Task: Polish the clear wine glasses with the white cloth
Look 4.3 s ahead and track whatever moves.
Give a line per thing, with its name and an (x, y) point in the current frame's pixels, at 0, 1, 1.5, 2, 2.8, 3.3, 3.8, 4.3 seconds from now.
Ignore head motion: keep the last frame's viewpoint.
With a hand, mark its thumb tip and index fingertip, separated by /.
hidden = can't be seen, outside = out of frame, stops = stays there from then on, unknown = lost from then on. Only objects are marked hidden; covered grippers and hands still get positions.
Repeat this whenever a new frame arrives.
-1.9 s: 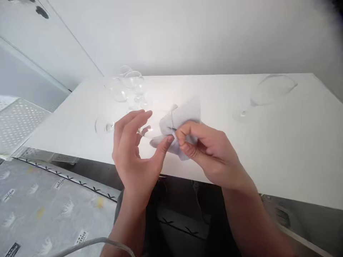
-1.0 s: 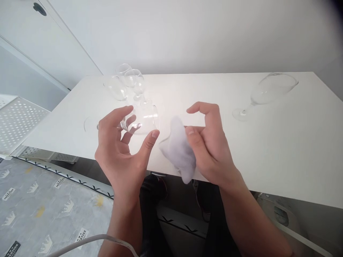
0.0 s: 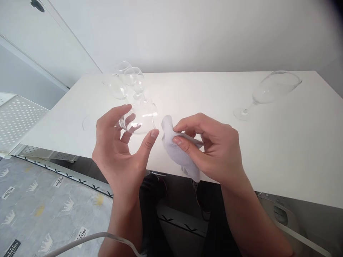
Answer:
white cloth: (176, 148) (179, 146) (180, 141) (182, 147) (179, 128) (177, 116) (159, 136) (190, 129)
clear wine glass: (129, 121) (130, 121) (131, 122) (134, 122) (134, 123) (142, 125) (145, 133) (171, 121)
left hand: (163, 133)/(136, 110) (166, 134)/(138, 111) (166, 134)/(140, 111) (165, 133)/(143, 111) (165, 135)/(143, 114) (171, 135)/(151, 112) (169, 146)/(157, 118) (152, 133)/(147, 123)
right hand: (179, 138)/(177, 135) (185, 128)/(190, 133) (195, 120)/(196, 124) (193, 122)/(193, 122) unknown

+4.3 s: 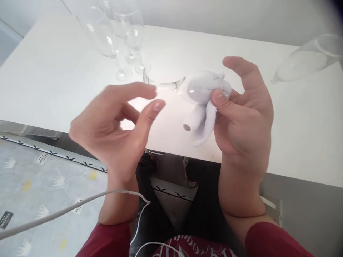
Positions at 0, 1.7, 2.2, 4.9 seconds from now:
white cloth: (205, 102) (211, 120) (207, 114) hidden
clear wine glass: (188, 87) (187, 111) (185, 112) (174, 87)
left hand: (162, 100)/(155, 85) (184, 118)/(180, 119) (181, 121)/(177, 123) (192, 105)/(176, 116)
right hand: (213, 87)/(222, 63) (214, 108)/(219, 58) (205, 123)/(203, 76) unknown

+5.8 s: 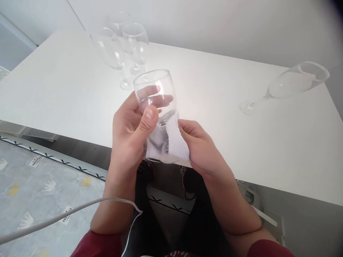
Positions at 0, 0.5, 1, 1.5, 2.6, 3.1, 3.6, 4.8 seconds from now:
white cloth: (170, 141) (169, 154) (172, 155) (176, 164) (199, 121) (202, 125) (187, 142) (185, 143)
clear wine glass: (160, 114) (159, 117) (160, 116) (157, 117) (156, 100) (159, 117) (152, 119) (150, 115)
left hand: (153, 107)/(164, 91) (147, 119)/(168, 90) (151, 114)/(167, 92) unknown
right hand: (173, 123)/(162, 137) (168, 132)/(150, 134) (166, 128)/(159, 141) (165, 129)/(153, 145) (216, 96)/(196, 96) (207, 106)/(193, 117) (180, 112)/(171, 129) (185, 110)/(169, 131)

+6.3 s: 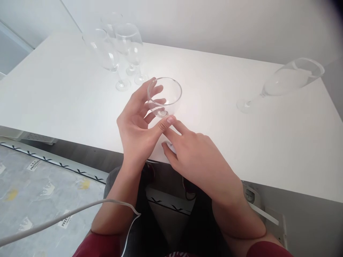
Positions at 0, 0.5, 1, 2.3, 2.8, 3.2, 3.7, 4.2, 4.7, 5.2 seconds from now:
white cloth: (171, 147) (178, 144) (215, 131) (212, 129) (211, 130) (203, 121) (187, 119) (179, 124) (188, 128) (204, 96)
clear wine glass: (165, 106) (176, 102) (242, 85) (242, 75) (240, 78) stops
clear wine glass: (109, 60) (109, 60) (109, 60) (109, 56) (104, 73) (105, 74) (107, 84) (114, 88) (134, 95) (148, 107)
left hand: (179, 118)/(161, 83) (185, 120)/(166, 83) (125, 100)/(129, 93) (138, 110)/(132, 91) (133, 107)/(122, 103) (130, 107)/(110, 94) (125, 92)/(112, 84) (124, 91)/(122, 82) (142, 102)/(141, 83) (170, 124)/(156, 88)
right hand: (170, 143)/(164, 133) (176, 141)/(171, 129) (211, 121)/(211, 112) (209, 122)/(207, 114) (210, 123)/(208, 113) (202, 123)/(198, 117) (201, 109)/(197, 126) (213, 105)/(198, 122) (202, 102)/(203, 118) (222, 88)/(214, 113)

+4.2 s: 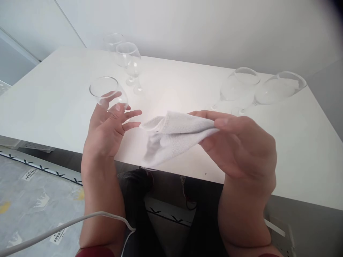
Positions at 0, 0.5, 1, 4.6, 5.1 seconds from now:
white cloth: (174, 134) (184, 137) (197, 110) (171, 148) (164, 147)
clear wine glass: (114, 101) (132, 110) (145, 120) hidden (128, 136)
left hand: (123, 103)/(122, 94) (139, 115)/(139, 96) (166, 134)/(153, 100) unknown
right hand: (206, 117)/(193, 132) (196, 113)/(198, 128) (212, 103)/(206, 125) (171, 149)/(187, 83) (168, 159)/(146, 109)

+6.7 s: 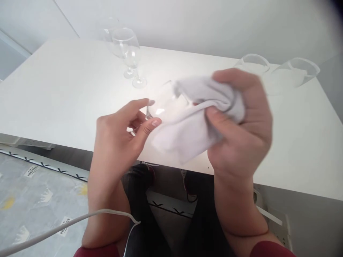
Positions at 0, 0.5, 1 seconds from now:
white cloth: (196, 116) (185, 112) (205, 81)
clear wine glass: (158, 109) (176, 115) (162, 109)
left hand: (161, 122)/(155, 105) (165, 117)/(179, 129) (152, 103)/(167, 114)
right hand: (219, 114)/(224, 77) (230, 115)/(203, 56) unknown

